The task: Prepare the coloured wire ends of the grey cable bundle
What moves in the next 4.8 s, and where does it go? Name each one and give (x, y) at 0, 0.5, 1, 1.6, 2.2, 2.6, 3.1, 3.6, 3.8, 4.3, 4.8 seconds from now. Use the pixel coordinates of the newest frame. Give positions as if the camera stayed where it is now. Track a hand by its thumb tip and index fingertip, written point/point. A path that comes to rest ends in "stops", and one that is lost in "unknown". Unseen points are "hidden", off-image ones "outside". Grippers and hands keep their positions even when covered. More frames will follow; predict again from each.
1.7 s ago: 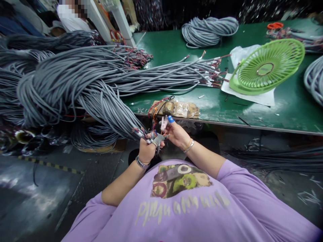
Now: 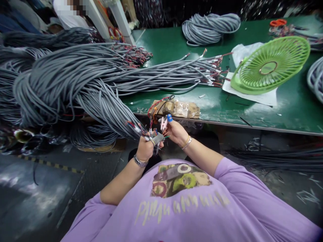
bunch of grey cables with coloured wire ends: (146, 136) (144, 142) (147, 140) (146, 140) (146, 141) (147, 141) (150, 143) (147, 141) (149, 143) (143, 143) (146, 144)
left hand: (163, 136)/(161, 141) (159, 139)/(160, 144) (161, 136)/(161, 140) (160, 137)/(160, 141) (158, 136)/(159, 138) (159, 136)/(160, 140) (163, 143)/(164, 147) (161, 141)/(161, 144) (165, 146)/(163, 149) (157, 141)/(157, 143) (161, 142)/(160, 143)
right hand: (168, 112)/(162, 123) (168, 115)/(162, 124) (169, 114)/(162, 124) (171, 112)/(161, 123) (168, 114)/(162, 124) (169, 114)/(162, 124) (161, 137)/(164, 137) (163, 139)/(164, 137) (160, 140)/(162, 140) stops

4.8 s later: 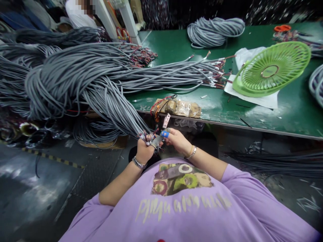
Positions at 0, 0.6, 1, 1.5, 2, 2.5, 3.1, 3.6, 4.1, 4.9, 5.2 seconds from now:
bunch of grey cables with coloured wire ends: (147, 140) (152, 139) (145, 137) (148, 135) (149, 135) (144, 133) (146, 132) (147, 132) (147, 131) stops
left hand: (162, 139)/(161, 140) (165, 141)/(163, 144) (159, 136)/(160, 140) (162, 132)/(162, 136) (163, 134)/(162, 138) (162, 134)/(161, 137) (163, 133)/(162, 137) (162, 134)/(161, 137) (163, 134)/(162, 137) (164, 133)/(162, 137) (166, 132)/(162, 138)
right hand: (161, 134)/(164, 136) (159, 134)/(161, 135) (168, 129)/(167, 132) (168, 113)/(164, 122) (169, 113)/(164, 122) (168, 115)/(165, 122) (168, 111)/(163, 120) stops

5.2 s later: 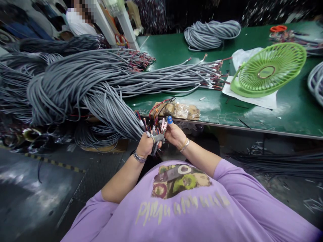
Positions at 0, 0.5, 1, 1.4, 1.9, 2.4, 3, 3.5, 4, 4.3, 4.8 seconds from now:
bunch of grey cables with coloured wire ends: (148, 133) (143, 140) (145, 142) (143, 140) (148, 137) (138, 142) (139, 143) (138, 143) (146, 144) (143, 143) (146, 143)
left hand: (165, 135)/(161, 142) (159, 140)/(159, 144) (158, 140)/(159, 145) (158, 136)/(158, 140) (162, 136)/(161, 142) (154, 140)/(155, 142) (155, 141)/(155, 143) (154, 141)/(153, 148) (162, 145)/(158, 152) (157, 141)/(158, 147) (163, 144)/(159, 152)
right hand: (168, 115)/(163, 123) (168, 124)/(161, 131) (162, 135)/(165, 138) (170, 121)/(165, 130) (167, 116)/(163, 124) (176, 120)/(171, 129) (179, 128)/(178, 134) (175, 136)/(171, 137) (156, 139)/(159, 140) (162, 141)/(164, 141) (160, 139)/(161, 139)

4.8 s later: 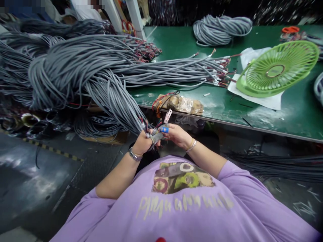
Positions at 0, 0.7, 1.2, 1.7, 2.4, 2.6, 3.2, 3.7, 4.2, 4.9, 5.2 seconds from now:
bunch of grey cables with coloured wire ends: (148, 133) (149, 128) (152, 127) (146, 132) (134, 143) (124, 144) (135, 149) (122, 138) (121, 148) (154, 141) (158, 137)
left hand: (164, 136)/(159, 144) (164, 127)/(163, 136) (166, 127)/(164, 137) (163, 134)/(163, 133) (152, 142)/(155, 136) (129, 141)/(139, 136) (150, 148)/(148, 140) (121, 134)/(133, 132) (138, 150)/(140, 143) (164, 141)/(165, 137) (167, 143)/(163, 144)
right hand: (162, 130)/(163, 131) (173, 107)/(168, 118) (173, 108)/(167, 117) (177, 118)/(175, 123) (166, 136)/(165, 134) (177, 131)/(177, 131) (149, 145)/(149, 141) (148, 143)/(147, 143) (170, 137)/(165, 134) (166, 136)/(167, 135) (160, 134)/(165, 133)

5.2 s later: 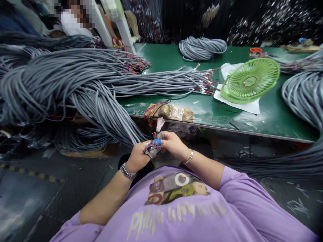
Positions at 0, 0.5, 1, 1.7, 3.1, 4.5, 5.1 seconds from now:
bunch of grey cables with coloured wire ends: (150, 147) (136, 145) (136, 146) (135, 144) (139, 144) (143, 135) (143, 136)
left hand: (160, 153)/(156, 154) (153, 143)/(151, 147) (152, 144)/(151, 150) (151, 141)/(151, 147) (155, 151)/(150, 156) (159, 139)/(154, 144) (160, 142)/(155, 147)
right hand: (152, 143)/(158, 143) (152, 139)/(155, 140) (156, 140)/(160, 142) (153, 138)/(156, 141) (153, 143)/(154, 135) (164, 117)/(156, 126) (167, 116)/(156, 125)

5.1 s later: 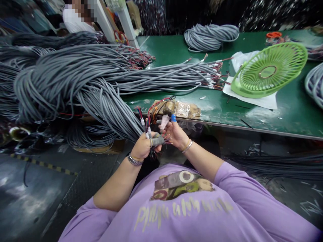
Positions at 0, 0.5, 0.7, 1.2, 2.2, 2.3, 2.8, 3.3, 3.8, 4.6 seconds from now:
bunch of grey cables with coloured wire ends: (148, 134) (147, 136) (148, 135) (148, 137) (149, 137) (149, 138) (147, 139) stops
left hand: (165, 140)/(160, 145) (165, 138)/(162, 144) (165, 137)/(162, 143) (165, 139)/(161, 146) (165, 136)/(163, 144) (165, 137)/(162, 145) (163, 136)/(162, 143) stops

